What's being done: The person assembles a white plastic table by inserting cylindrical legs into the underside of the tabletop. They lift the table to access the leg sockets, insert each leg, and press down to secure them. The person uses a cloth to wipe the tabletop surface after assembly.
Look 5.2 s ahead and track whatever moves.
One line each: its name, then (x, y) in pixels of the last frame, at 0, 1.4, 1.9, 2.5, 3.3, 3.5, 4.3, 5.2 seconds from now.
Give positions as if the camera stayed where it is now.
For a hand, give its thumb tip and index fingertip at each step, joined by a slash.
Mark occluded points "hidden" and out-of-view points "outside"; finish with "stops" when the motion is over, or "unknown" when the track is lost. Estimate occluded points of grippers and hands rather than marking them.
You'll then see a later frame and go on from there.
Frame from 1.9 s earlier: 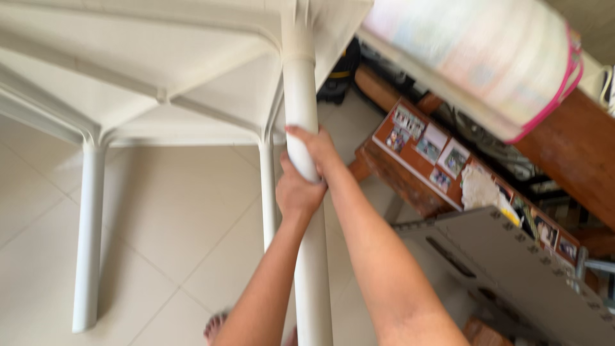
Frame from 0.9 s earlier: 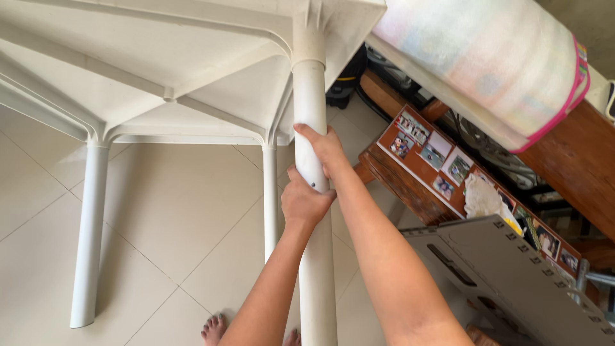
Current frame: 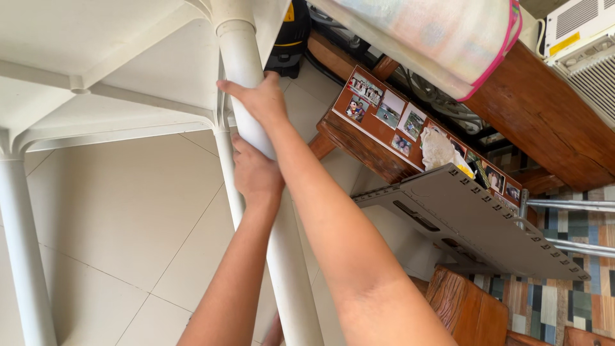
white cylindrical table leg: (274, 207) (268, 199) (267, 203) (262, 198) (283, 205) (284, 199) (254, 196) (257, 200)
white plastic table: (78, 85) (72, 80) (93, 83) (95, 85) (62, 88) (45, 83) (46, 68) (44, 72)
left hand: (292, 147)/(232, 136) (288, 137)/(232, 130) (286, 144)/(244, 129) (274, 129)/(234, 128) (282, 151)/(282, 145) (283, 155)/(277, 145) (270, 133)/(212, 125) (266, 139)/(237, 125)
right hand: (221, 88)/(264, 79) (221, 83)/(243, 87) (225, 92)/(263, 85) (218, 82)/(255, 78) (240, 100)/(277, 82) (231, 97)/(271, 81) (202, 80)/(223, 76) (210, 91)/(249, 76)

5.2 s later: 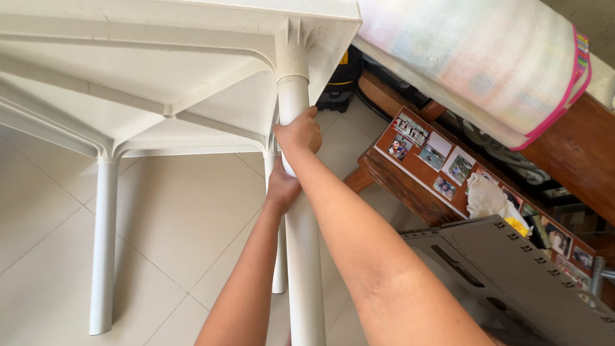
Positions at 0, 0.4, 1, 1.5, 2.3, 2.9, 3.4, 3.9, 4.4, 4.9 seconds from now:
white cylindrical table leg: (301, 221) (299, 220) (300, 221) (298, 212) (297, 217) (293, 206) (302, 218) (300, 216) (297, 215) (295, 210)
white plastic table: (168, 111) (170, 109) (171, 111) (164, 102) (178, 107) (171, 102) (161, 108) (167, 107) (179, 106) (181, 105)
left hand: (315, 169)/(293, 155) (314, 158)/(271, 142) (312, 160)/(291, 133) (313, 157)/(271, 138) (313, 159)/(273, 143) (312, 156)/(270, 141) (309, 162)/(287, 149) (318, 154)/(273, 139) (313, 155)/(278, 138) (310, 152)/(272, 143)
right hand: (275, 127)/(307, 116) (274, 116)/(281, 117) (274, 128)/(308, 120) (275, 116)/(277, 116) (270, 116)/(304, 119) (267, 107)/(280, 109) (272, 110)/(307, 105) (272, 108)/(287, 109) (270, 115)/(303, 108) (270, 105)/(297, 104)

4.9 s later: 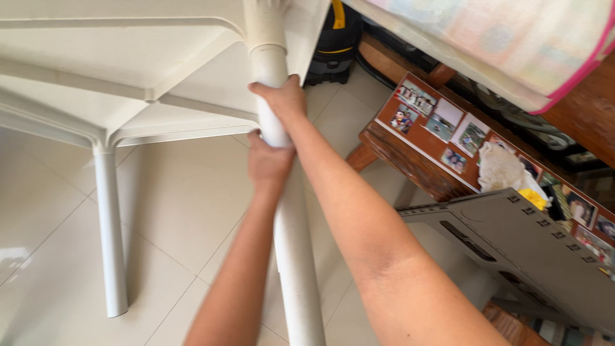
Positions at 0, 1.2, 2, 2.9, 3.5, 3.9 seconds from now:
white cylindrical table leg: (289, 202) (298, 208) (296, 203) (290, 208) (285, 183) (297, 196)
white plastic table: (150, 95) (130, 100) (125, 96) (112, 108) (108, 117) (100, 126)
left hand: (300, 138)/(259, 130) (307, 176)/(289, 158) (310, 206)/(277, 178) (307, 164)/(256, 136) (282, 144)/(250, 129) (274, 143)/(255, 132)
right hand: (253, 87)/(285, 83) (260, 101)/(296, 91) (264, 96)/(280, 101) (256, 108)/(295, 90) (250, 104)/(286, 84) (255, 98)/(288, 80)

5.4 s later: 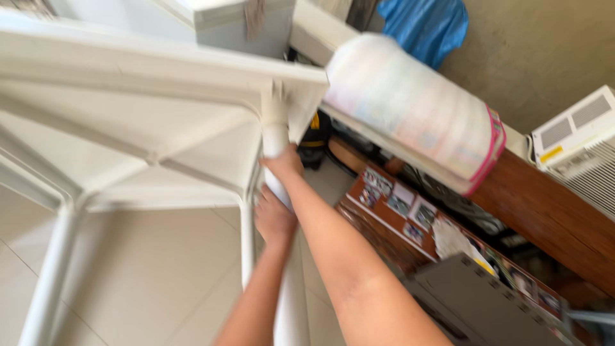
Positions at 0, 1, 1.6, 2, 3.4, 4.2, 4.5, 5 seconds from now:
white cylindrical table leg: (286, 250) (282, 238) (283, 229) (281, 230) (278, 233) (278, 236) (277, 240) (281, 234)
white plastic table: (153, 159) (153, 149) (159, 136) (166, 143) (164, 147) (162, 145) stops
left hand: (297, 199)/(261, 186) (293, 206)/(269, 199) (300, 216)/(259, 184) (298, 208)/(275, 189) (301, 219)/(256, 202) (298, 224)/(272, 217) (294, 222)/(267, 216) (297, 237)/(267, 219)
right hand: (259, 160)/(291, 145) (259, 162)/(294, 148) (265, 154)/(282, 155) (265, 162)/(294, 154) (256, 161)/(289, 157) (261, 163)/(288, 159) (260, 164)/(289, 157) (262, 159)/(277, 161)

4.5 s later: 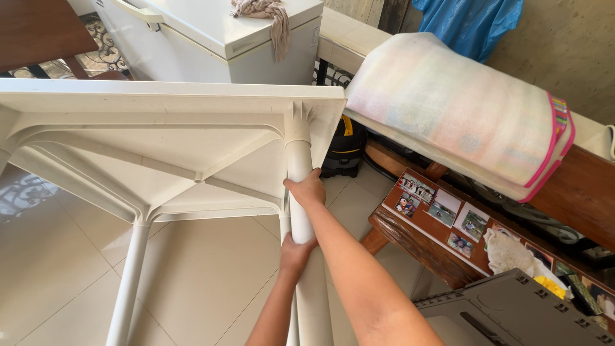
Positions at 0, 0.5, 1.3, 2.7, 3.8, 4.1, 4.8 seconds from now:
white cylindrical table leg: (307, 255) (310, 250) (311, 253) (312, 254) (310, 252) (307, 243) (307, 239)
white plastic table: (199, 177) (197, 174) (198, 179) (201, 175) (201, 171) (200, 164) (207, 162)
left hand: (321, 238)/(297, 232) (324, 254)/(295, 237) (331, 251)/(287, 230) (331, 227)/(289, 215) (325, 233)/(287, 217) (322, 230)/(291, 214) (321, 214)/(288, 204)

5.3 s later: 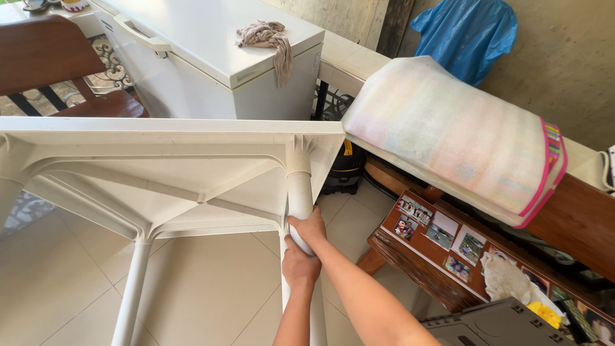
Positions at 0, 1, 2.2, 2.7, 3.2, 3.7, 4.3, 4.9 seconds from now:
white cylindrical table leg: (307, 269) (306, 277) (307, 282) (311, 279) (316, 270) (321, 268) (320, 274) (319, 267)
white plastic table: (202, 198) (207, 194) (218, 190) (214, 193) (219, 189) (215, 189) (210, 194) (217, 186)
left hand: (322, 249)/(289, 238) (323, 257)/(293, 251) (326, 282)/(301, 280) (332, 270)/(293, 240) (329, 218)/(295, 207) (333, 222)/(306, 210) (331, 233)/(297, 218) (327, 229)/(306, 213)
right hand: (288, 219)/(310, 207) (287, 218)/(313, 204) (290, 215)/(302, 214) (293, 209)/(319, 199) (293, 183)/(318, 177) (299, 176)/(313, 179) (298, 182)/(303, 188) (296, 180)/(321, 178)

